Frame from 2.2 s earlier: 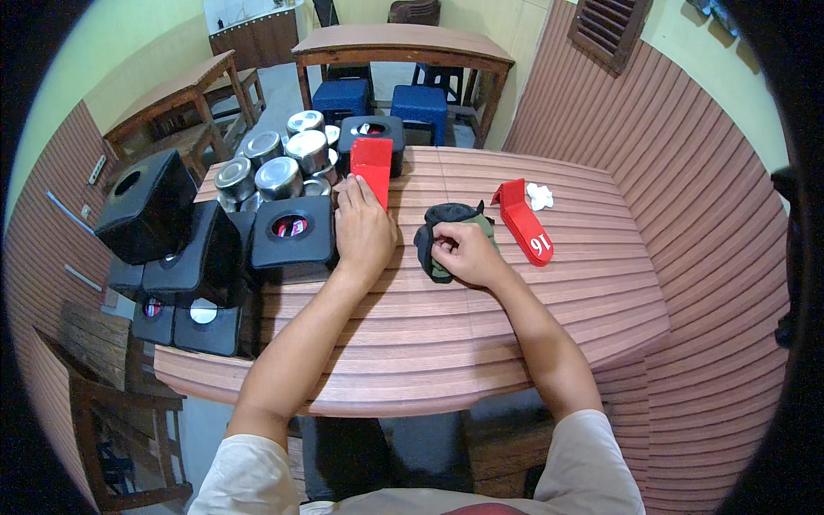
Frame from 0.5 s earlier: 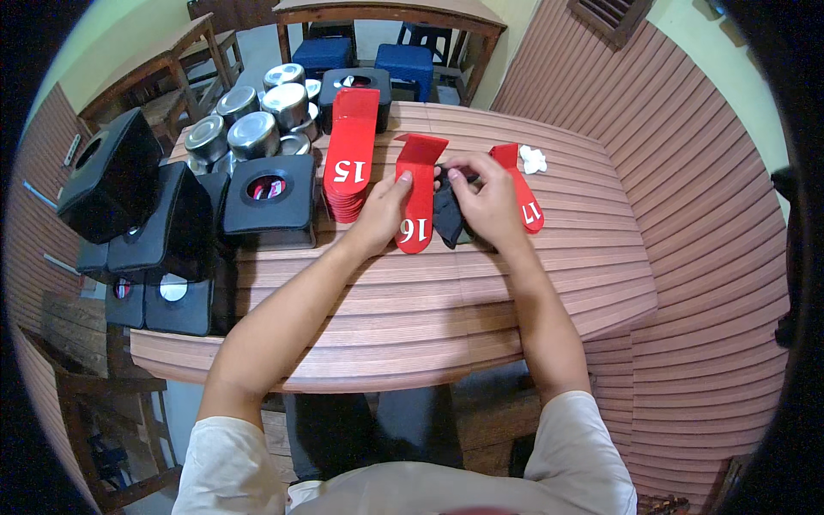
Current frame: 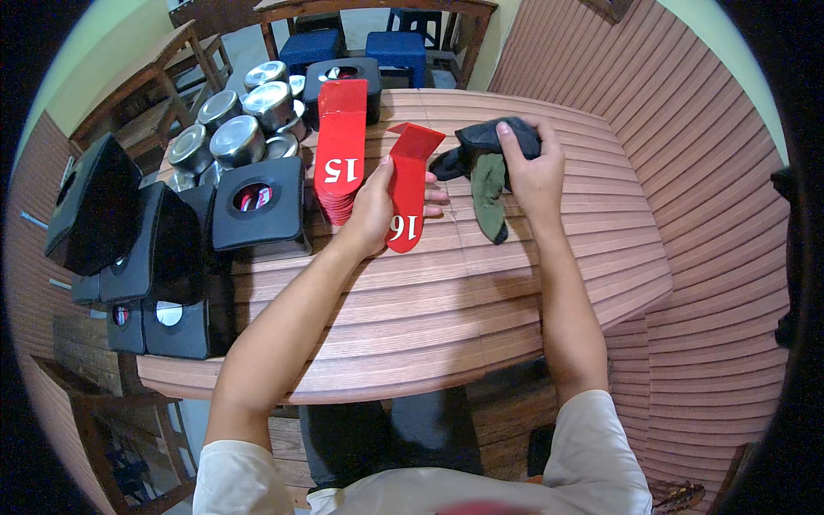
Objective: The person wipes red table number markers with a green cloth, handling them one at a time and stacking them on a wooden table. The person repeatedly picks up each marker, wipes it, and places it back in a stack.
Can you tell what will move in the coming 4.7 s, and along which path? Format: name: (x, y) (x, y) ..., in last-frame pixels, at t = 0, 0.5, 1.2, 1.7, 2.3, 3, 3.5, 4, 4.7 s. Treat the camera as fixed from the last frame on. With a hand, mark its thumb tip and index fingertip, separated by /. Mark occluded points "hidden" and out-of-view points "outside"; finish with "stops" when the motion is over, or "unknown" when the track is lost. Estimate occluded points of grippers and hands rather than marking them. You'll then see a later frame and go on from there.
red table number marker 16: (408, 191) (414, 209) (405, 205) (411, 178) (419, 192) (422, 197) stops
green and black cloth: (484, 165) (427, 173) (419, 174) (431, 209) (484, 157) (483, 156) (451, 160) (479, 151) (460, 155)
left hand: (384, 153)/(423, 161) (388, 151)/(424, 161) (377, 145)/(430, 157) (387, 152)/(426, 160) (401, 154)/(440, 176) (405, 157)/(444, 187) (409, 157)/(445, 186) stops
right hand: (490, 134)/(505, 129) (421, 180)/(414, 158) (413, 188)/(414, 160) (422, 255)/(402, 247) (508, 127)/(494, 106) (545, 120)/(508, 114) (451, 159)/(467, 124) (512, 127)/(504, 125) (479, 151)/(468, 133)

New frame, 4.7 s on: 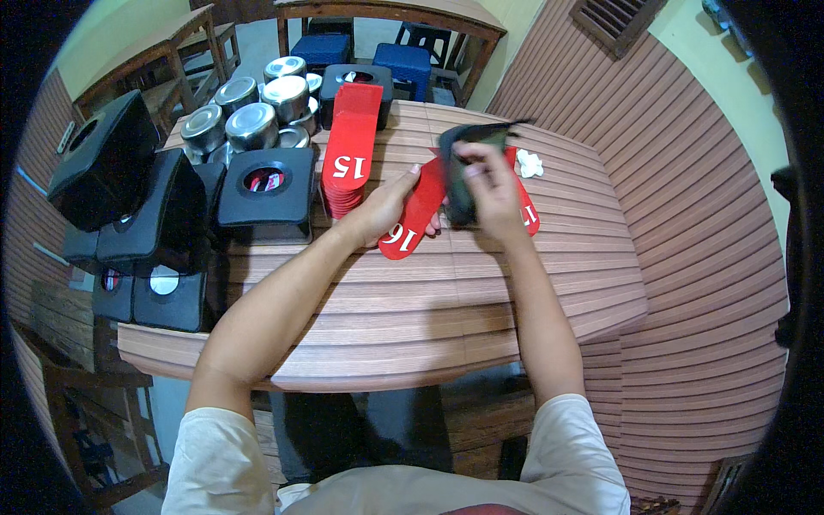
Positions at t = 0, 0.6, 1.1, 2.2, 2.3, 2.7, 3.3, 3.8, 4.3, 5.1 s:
red table number marker 16: (420, 209) (412, 218) (413, 215) (419, 211) (420, 210) (413, 203) (416, 207) (419, 198) (404, 218) (423, 164)
green and black cloth: (460, 167) (444, 179) (447, 182) (460, 185) (463, 184) (454, 185) (458, 181) (462, 181) (431, 176) (443, 188)
left hand: (416, 166)/(441, 194) (415, 172)/(437, 204) (414, 169)/(439, 202) (415, 169)/(442, 205) (415, 169)/(443, 205) (409, 165)/(437, 193) (411, 166)/(437, 188) (408, 163)/(436, 179) (399, 160)/(428, 168) (403, 162)/(429, 182)
right hand: (478, 165)/(469, 148) (429, 183)/(437, 156) (434, 186)/(440, 162) (456, 156)/(458, 162) (462, 156)/(460, 159) (449, 167)/(456, 155) (443, 171)/(446, 172) (475, 154)/(466, 167) (422, 188)/(422, 162) (408, 222)/(405, 204)

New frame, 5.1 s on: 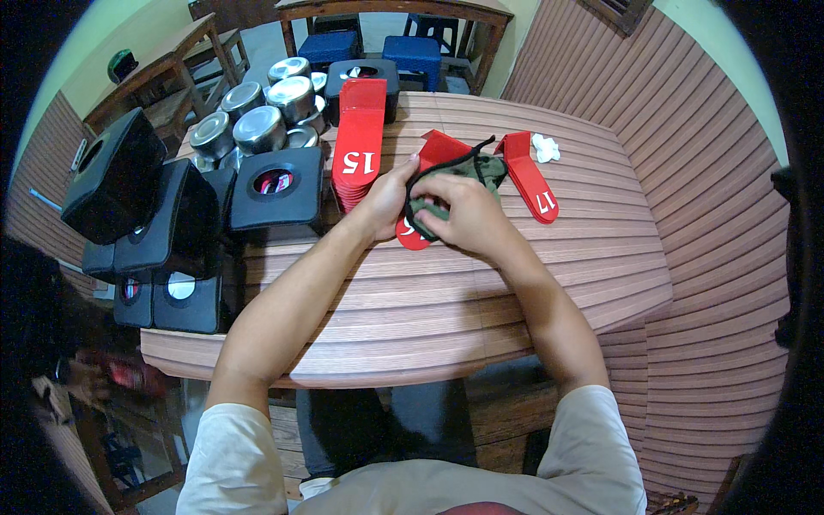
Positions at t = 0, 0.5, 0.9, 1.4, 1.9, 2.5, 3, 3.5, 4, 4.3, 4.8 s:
red table number marker 16: (435, 154) (424, 190) (432, 160) (423, 182) (433, 196) (429, 187) (424, 187) (420, 183) (420, 179) (419, 185) (422, 177)
green and black cloth: (456, 178) (455, 186) (460, 181) (468, 175) (477, 156) (479, 167) (451, 184) (462, 175) (458, 190) (451, 194) (460, 194)
left hand: (414, 154)/(442, 173) (414, 154)/(444, 162) (413, 155)/(443, 168) (408, 151)/(439, 158) (422, 156)/(450, 174) (414, 152)/(443, 160) stops
right hand: (422, 215)/(418, 197) (453, 171)/(457, 160) (417, 227)/(412, 207) (445, 219)/(441, 208) (456, 170)/(458, 140) (483, 148)/(477, 140) (451, 175)/(450, 163) (438, 208)/(439, 199) (441, 234)/(430, 217) (444, 187)/(440, 170) (432, 244)/(418, 236)

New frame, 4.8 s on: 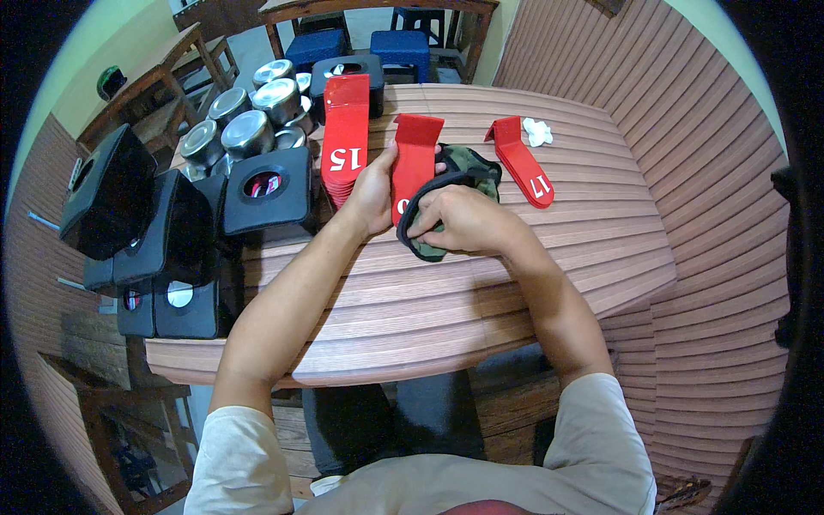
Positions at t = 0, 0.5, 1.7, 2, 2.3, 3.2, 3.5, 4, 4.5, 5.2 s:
red table number marker 16: (412, 169) (426, 187) (405, 183) (412, 190) (416, 202) (414, 194) stops
green and black cloth: (451, 184) (480, 157) (475, 156) (458, 159) (446, 151) (453, 170) (475, 161) (443, 182) stops
left hand: (392, 140)/(432, 145) (409, 149)/(437, 159) (415, 159)/(419, 144) (418, 151)/(421, 146) (422, 155)/(431, 141) (410, 141)/(437, 148) stops
right hand: (426, 236)/(411, 228) (491, 121)/(483, 110) (508, 117)/(494, 116) (470, 140)/(462, 125) (427, 164)/(414, 143) (462, 137)/(457, 141) (495, 124)/(477, 131) (429, 173)/(433, 156) stops

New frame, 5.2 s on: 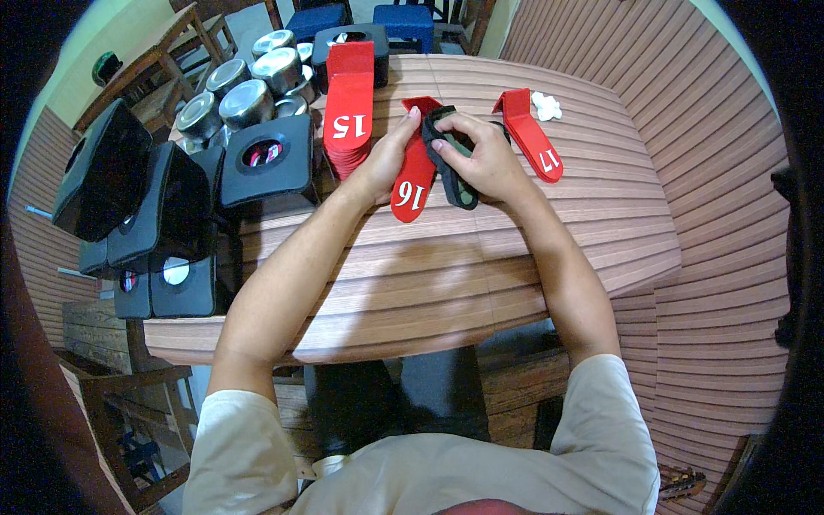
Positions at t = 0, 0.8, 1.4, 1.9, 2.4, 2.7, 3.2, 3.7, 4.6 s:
red table number marker 16: (416, 165) (415, 164) (420, 161) (413, 141) (412, 169) (413, 171) (412, 169) (422, 166) (422, 171)
left hand: (413, 108)/(439, 122) (412, 110)/(440, 125) (414, 108)/(444, 130) (409, 111)/(432, 120) (412, 109)/(437, 122) (413, 110)/(438, 121) (411, 109)/(440, 122) (410, 108)/(442, 130) (418, 109)/(449, 138)
right hand: (436, 146)/(439, 130) (437, 146)/(439, 129) (458, 117)/(457, 109) (414, 200)/(418, 184) (428, 163)/(434, 149) (427, 166)/(432, 151) (428, 166)/(432, 152) (459, 116)/(457, 118) (444, 131)/(448, 104)

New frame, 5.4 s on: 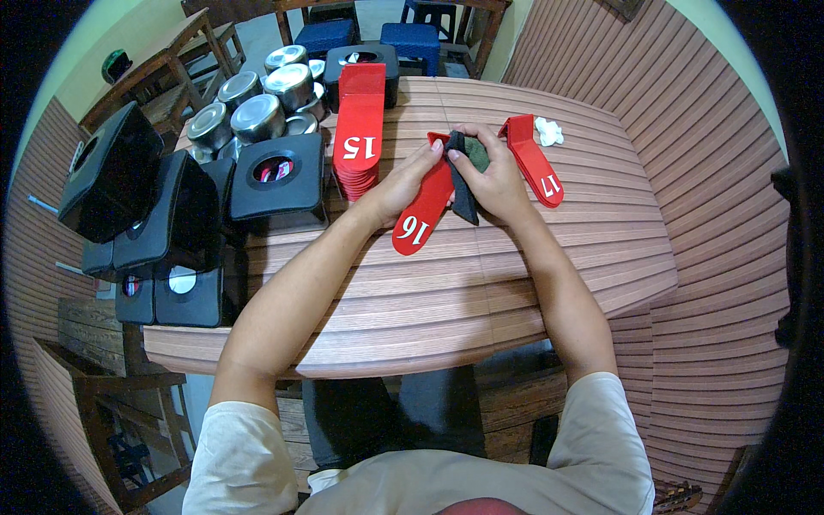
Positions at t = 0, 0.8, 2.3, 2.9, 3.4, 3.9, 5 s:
red table number marker 16: (430, 196) (433, 191) (428, 191) (429, 193) (435, 198) (420, 197) (428, 171)
green and black cloth: (465, 170) (446, 159) (461, 171) (456, 172) (451, 176) (449, 195) (470, 184)
left hand: (436, 142)/(456, 157) (422, 132)/(433, 128) (426, 142)/(428, 127) (434, 143)/(428, 120) (444, 144)/(448, 134) (425, 133)/(441, 128) (424, 138)/(441, 135)
right hand: (454, 152)/(459, 131) (445, 152)/(442, 137) (445, 151)/(455, 141) (444, 159)/(440, 144) (448, 153)/(447, 135) (433, 198)/(438, 189) (422, 224)/(419, 209)

